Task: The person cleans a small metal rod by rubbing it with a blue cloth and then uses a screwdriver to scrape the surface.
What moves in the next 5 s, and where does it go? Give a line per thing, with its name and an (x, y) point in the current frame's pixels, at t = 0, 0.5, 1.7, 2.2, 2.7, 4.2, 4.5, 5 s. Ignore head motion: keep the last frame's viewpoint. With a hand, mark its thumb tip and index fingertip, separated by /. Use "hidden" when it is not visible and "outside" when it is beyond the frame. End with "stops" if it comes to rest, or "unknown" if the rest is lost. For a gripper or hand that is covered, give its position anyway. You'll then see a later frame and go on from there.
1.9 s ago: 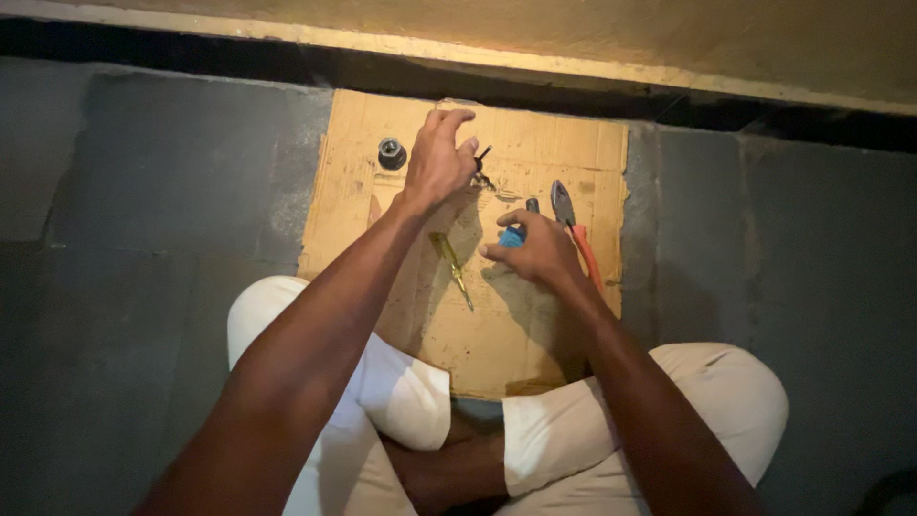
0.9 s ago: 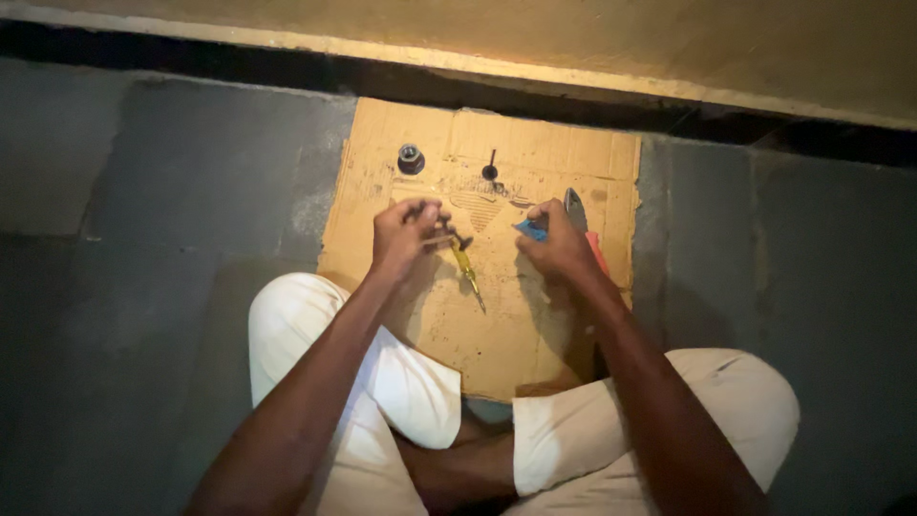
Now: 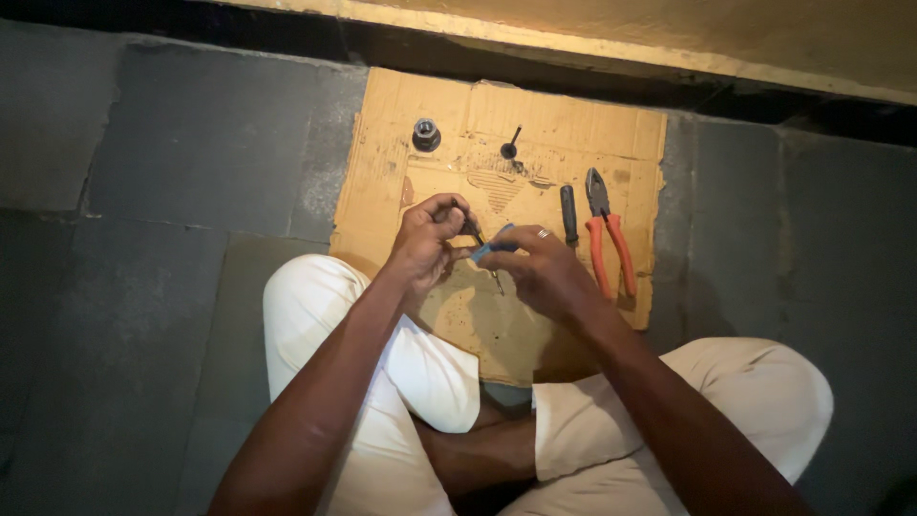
small dark metal rod with disc head (engine valve): (474, 234) (474, 235) (460, 217) (462, 219) (483, 221) (493, 240) stops
blue abrasive cloth: (491, 245) (490, 250) (484, 239) (492, 237) (556, 201) (531, 258) stops
left hand: (462, 208)/(467, 208) (460, 206)/(465, 208) (468, 217)/(470, 215) (469, 216)/(471, 215) (490, 217)/(487, 216) (512, 248)/(510, 244) stops
right hand: (514, 268)/(486, 264) (519, 275)/(484, 274) (518, 262)/(473, 255) (536, 267)/(483, 253) (559, 239)/(542, 207) (530, 232)/(532, 241) (530, 228)/(533, 237) (533, 225)/(535, 233)

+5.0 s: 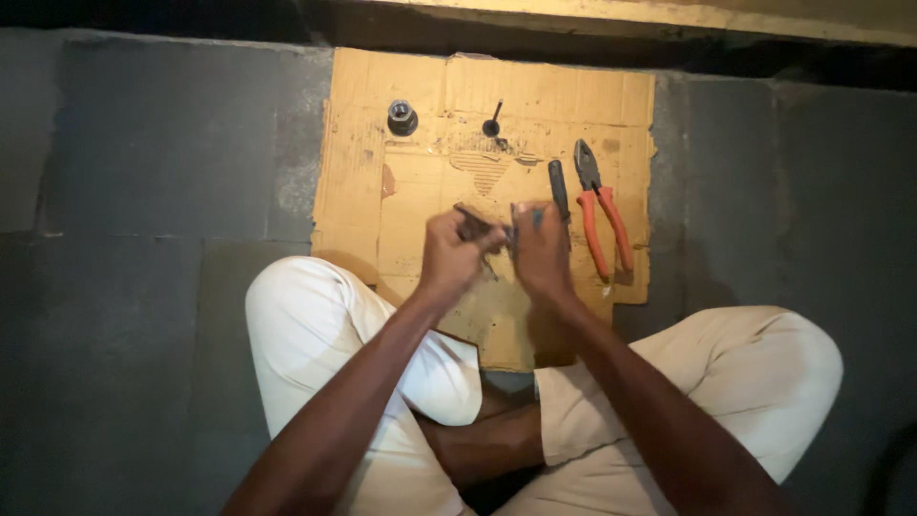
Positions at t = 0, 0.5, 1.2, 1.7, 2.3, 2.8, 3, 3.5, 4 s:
small dark metal rod with disc head (engine valve): (483, 224) (467, 211) (486, 225) (484, 226) (491, 224) (482, 222) stops
blue abrasive cloth: (523, 228) (523, 234) (526, 229) (517, 237) (526, 232) (552, 218) (536, 227) (534, 224) (500, 215)
left hand: (503, 230)/(502, 225) (490, 217)/(485, 214) (508, 231)/(502, 225) (506, 234)/(503, 227) (508, 238)/(503, 235) (497, 230)/(497, 217) (498, 232)/(498, 219) (488, 216)/(490, 210) (478, 216)/(482, 213)
right hand: (521, 200)/(524, 208) (534, 209)/(528, 222) (529, 209)/(531, 216) (513, 216)/(515, 221) (521, 204)/(524, 212) (548, 191)/(555, 199) (525, 207)/(530, 219) (526, 206)/(543, 212) (493, 206)/(510, 206)

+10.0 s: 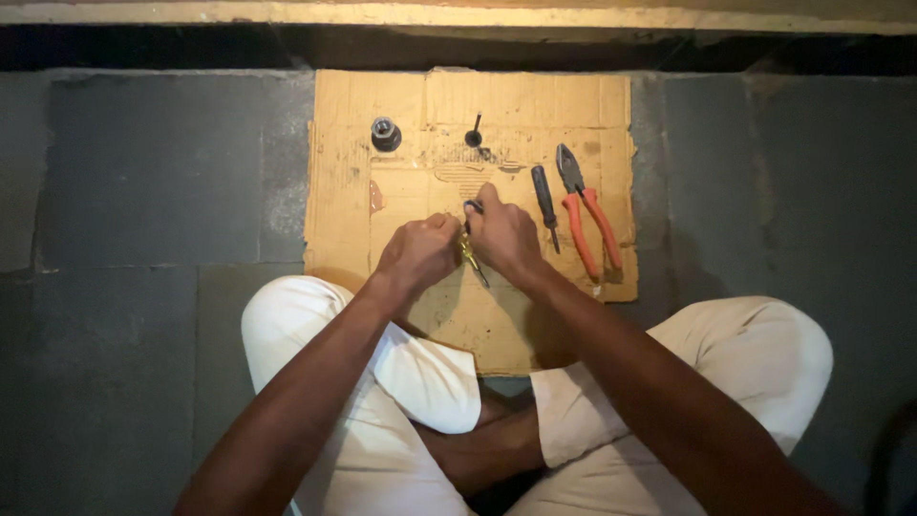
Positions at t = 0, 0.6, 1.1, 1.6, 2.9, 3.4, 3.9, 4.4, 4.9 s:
blue abrasive cloth: (474, 208) (476, 211) (473, 208) (479, 214) (522, 206) (507, 207) (475, 228) (473, 216) (473, 214)
left hand: (456, 242)/(451, 235) (457, 239)/(452, 235) (453, 238)/(451, 237) (456, 235)/(452, 237) (459, 231)/(448, 231) (456, 206)/(451, 206) (461, 208)/(454, 214) stops
right hand: (469, 207)/(483, 203) (472, 212)/(486, 204) (474, 212)/(483, 203) (476, 218)/(490, 209) (516, 197)/(529, 182) (505, 204)/(515, 192) (474, 221)/(486, 210) (476, 205)/(485, 200) (479, 207)/(486, 196)

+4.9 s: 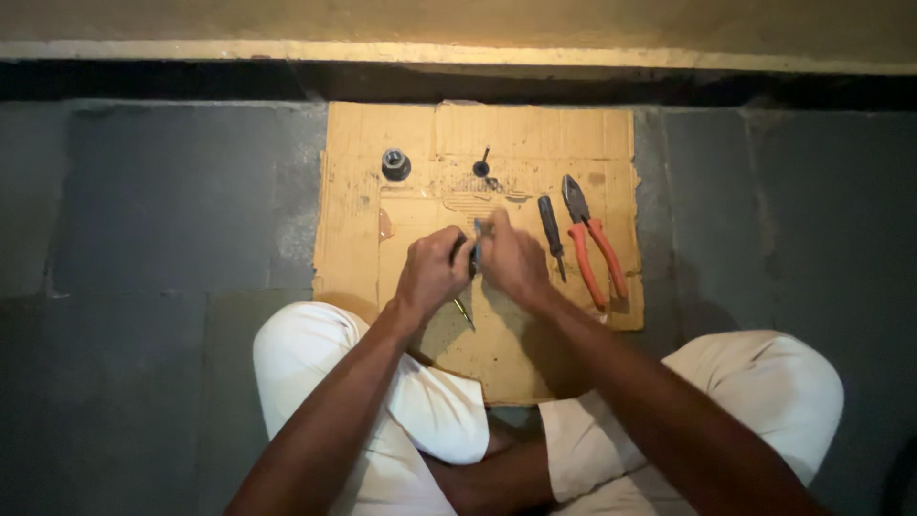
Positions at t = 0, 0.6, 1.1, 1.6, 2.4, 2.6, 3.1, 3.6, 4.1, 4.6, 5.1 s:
small dark metal rod with disc head (engine valve): (467, 252) (460, 222) (468, 223) (461, 218) (460, 216) (460, 213) (460, 218) (463, 224) (464, 222) (469, 228) (472, 232)
blue abrasive cloth: (480, 242) (549, 191) (514, 236) (486, 239) (485, 248) (489, 243) (484, 250) (498, 235) (495, 243) (489, 256) (495, 242)
left hand: (470, 240)/(461, 245) (458, 212)/(463, 214) (467, 217)/(478, 214) (463, 218)/(471, 219) (462, 215)/(468, 217) (464, 213)/(469, 216) (464, 217)/(469, 218) (466, 221)/(472, 221) (470, 225)/(474, 223) (474, 228)/(476, 221) (475, 231)/(478, 225)
right hand: (486, 235)/(493, 225) (526, 196)/(531, 191) (506, 249)/(497, 238) (507, 250)/(471, 248) (519, 271)/(477, 270) (519, 259)/(482, 255) (520, 269)/(478, 264) (520, 250)/(486, 235) (520, 257)/(484, 250) (515, 270)/(478, 269) (521, 259)/(483, 241)

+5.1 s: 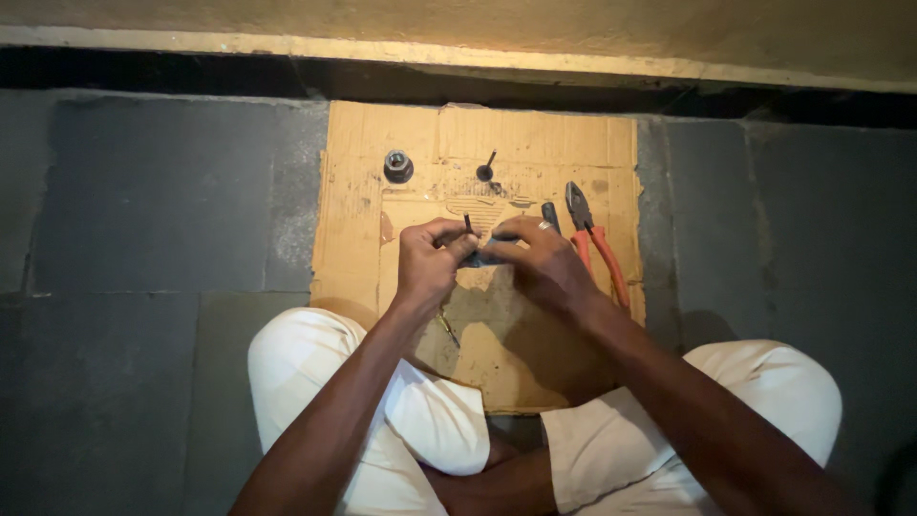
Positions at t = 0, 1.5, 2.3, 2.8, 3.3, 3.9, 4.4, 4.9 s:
small dark metal rod with disc head (engine valve): (471, 238) (469, 237) (469, 237) (464, 231) (455, 223) (458, 227) (455, 225) (467, 243)
blue abrasive cloth: (496, 249) (496, 240) (495, 243) (487, 250) (476, 258) (477, 264) (478, 266) (521, 219)
left hand: (475, 238)/(477, 231) (473, 238)/(475, 235) (474, 237)/(475, 232) (470, 232)/(472, 229) (462, 226)/(462, 225) (466, 228)/(468, 228) (460, 225)/(463, 225) (466, 243)/(471, 241)
right hand: (522, 267)/(484, 248) (522, 263)/(491, 251) (517, 268)/(485, 258) (522, 275)/(484, 268) (509, 282)/(478, 280) (517, 287)/(481, 285) (513, 295)/(480, 288) (554, 244)/(519, 235)

